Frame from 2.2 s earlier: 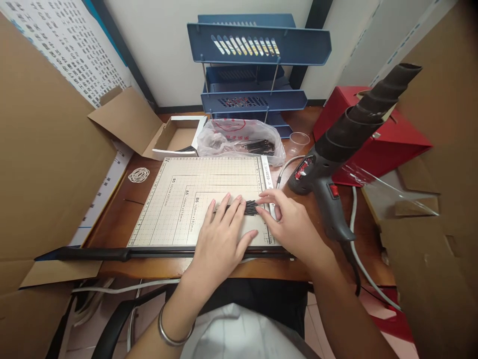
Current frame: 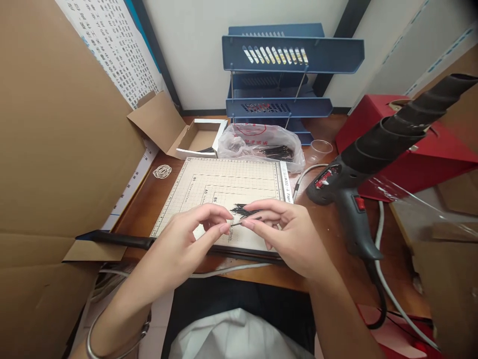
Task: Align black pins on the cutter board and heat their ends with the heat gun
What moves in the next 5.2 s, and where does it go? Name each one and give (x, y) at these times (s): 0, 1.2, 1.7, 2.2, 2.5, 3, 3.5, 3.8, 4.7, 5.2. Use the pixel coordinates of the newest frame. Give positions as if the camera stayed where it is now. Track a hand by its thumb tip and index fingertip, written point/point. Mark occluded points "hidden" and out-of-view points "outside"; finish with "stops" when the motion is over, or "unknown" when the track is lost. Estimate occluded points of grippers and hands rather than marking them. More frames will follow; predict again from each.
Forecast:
bundle of black pins: (242, 209) (242, 209) (242, 209) (242, 209) (262, 209) (263, 210) (261, 209) (260, 209) (262, 215) (264, 214)
small bunch of black pins: hidden hidden hidden hidden hidden hidden hidden hidden (252, 195) (259, 163)
left hand: (231, 222)/(234, 225) (202, 146)/(197, 142) (211, 147)/(209, 151) (209, 144)/(211, 141) (256, 202)/(253, 187) (258, 224)/(260, 202) (266, 235)/(262, 206) (266, 236)/(262, 205) (268, 239)/(262, 211) (265, 234)/(263, 207)
right hand: (241, 220)/(240, 213) (280, 215)/(279, 215) (289, 217)/(287, 218) (282, 216)/(281, 217) (272, 222)/(269, 219) (275, 210)/(269, 209) (277, 209)/(271, 211) (269, 206)/(261, 197) (270, 196)/(265, 198) (272, 162)/(267, 159)

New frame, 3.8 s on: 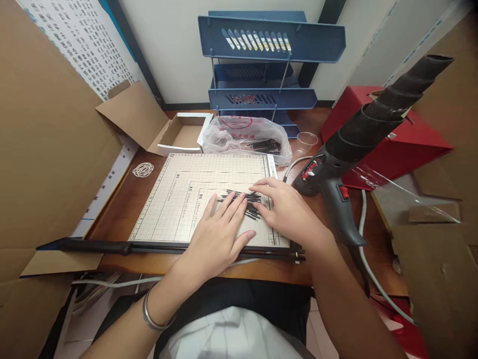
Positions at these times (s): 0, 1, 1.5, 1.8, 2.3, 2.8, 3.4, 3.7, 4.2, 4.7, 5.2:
bundle of black pins: (245, 203) (248, 209) (250, 208) (249, 208) (256, 202) (257, 203) (254, 203) (256, 203) (257, 201) stops
small bunch of black pins: hidden (239, 190) (245, 157) (255, 147) hidden hidden hidden hidden hidden hidden hidden
left hand: (254, 231)/(249, 200) (256, 234)/(250, 206) (252, 229)/(250, 202) (249, 228)/(250, 203) (259, 214)/(258, 192) (261, 223)/(259, 199) (261, 232)/(256, 206) (259, 229)/(255, 203) (252, 207)/(253, 212) (251, 204)/(250, 210) (254, 205)/(249, 208)
right hand: (256, 201)/(248, 192) (257, 190)/(253, 193) (258, 156)/(253, 153) (261, 147)/(260, 142) (267, 181)/(264, 175) (274, 215)/(267, 205) (274, 218)/(266, 210) stops

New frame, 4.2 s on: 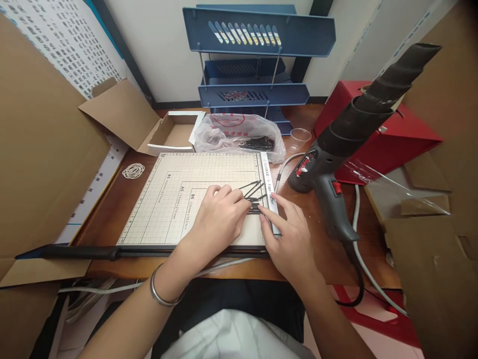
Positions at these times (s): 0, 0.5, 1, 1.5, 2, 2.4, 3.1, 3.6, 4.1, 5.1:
left hand: (245, 206)/(246, 210) (244, 202)/(243, 209) (247, 204)/(243, 207) (247, 205)/(242, 208) (252, 204)/(246, 208) (247, 204)/(244, 209) (256, 204)/(251, 209) (247, 197)/(245, 202) (245, 194)/(243, 199) (266, 217)/(259, 193)
right hand: (266, 217)/(258, 207) (266, 217)/(257, 209) (267, 215)/(258, 208) (267, 216)/(259, 207) (267, 216)/(259, 208) (267, 216)/(259, 207) (266, 215)/(263, 208) (255, 217)/(263, 196) (255, 218)/(263, 198) (262, 219)/(262, 199)

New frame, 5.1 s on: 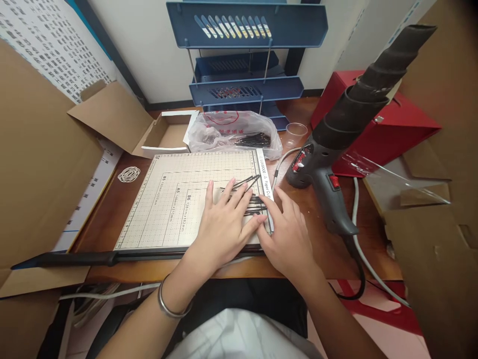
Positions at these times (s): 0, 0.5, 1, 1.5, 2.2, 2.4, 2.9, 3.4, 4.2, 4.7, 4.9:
left hand: (263, 215)/(256, 191) (262, 209)/(257, 189) (255, 188)/(247, 186) (241, 188)/(247, 191) (248, 184)/(253, 187) (250, 185)/(256, 182) (255, 218)/(252, 190) (263, 230)/(259, 203) (254, 216)/(252, 192) (258, 215)/(256, 192) (258, 214)/(257, 192)
right hand: (259, 217)/(259, 197) (259, 215)/(259, 195) (258, 215)/(260, 196) (257, 215)/(259, 196) (257, 215)/(261, 196) (259, 214)/(263, 194) (269, 212)/(268, 189) (271, 214)/(270, 186) (266, 206)/(267, 185) (264, 217)/(259, 203) (265, 217)/(261, 200)

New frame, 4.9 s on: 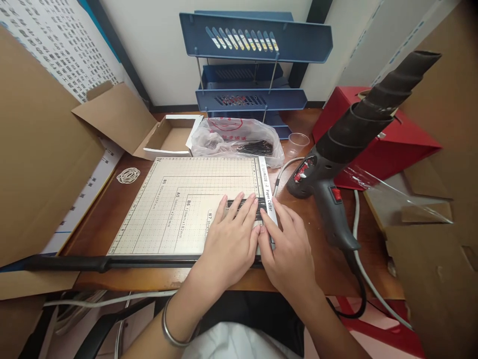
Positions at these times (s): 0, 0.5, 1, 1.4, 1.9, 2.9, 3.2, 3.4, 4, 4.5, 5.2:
left hand: (259, 224)/(259, 200) (258, 227)/(259, 202) (256, 225)/(257, 199) (257, 223)/(258, 200) (258, 242)/(254, 213) (278, 247)/(257, 212) (272, 236)/(251, 203) (272, 235)/(253, 204) (273, 236)/(254, 206) stops
right hand: (266, 228)/(262, 209) (263, 199)/(257, 196) (262, 199)/(256, 202) (264, 205)/(257, 205) (268, 205)/(260, 200) (266, 199)/(260, 196) (265, 201)/(261, 194) (265, 201)/(261, 193) (264, 203)/(261, 189) (264, 206)/(261, 191) (262, 198)/(260, 201)

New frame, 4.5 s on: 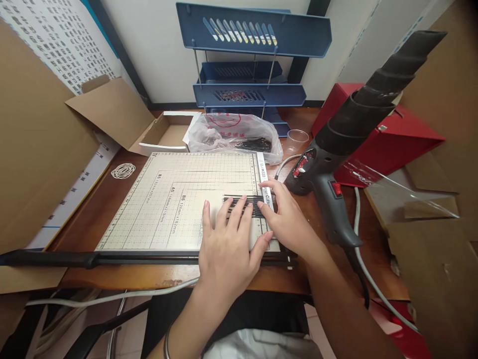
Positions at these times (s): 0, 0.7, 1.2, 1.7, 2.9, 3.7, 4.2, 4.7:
right hand: (262, 201)/(258, 186) (259, 193)/(258, 196) (259, 194)/(258, 198) (259, 194)/(258, 198) (265, 206)/(259, 199) (263, 211)/(261, 197) (272, 196)/(269, 185) (271, 193)/(261, 187)

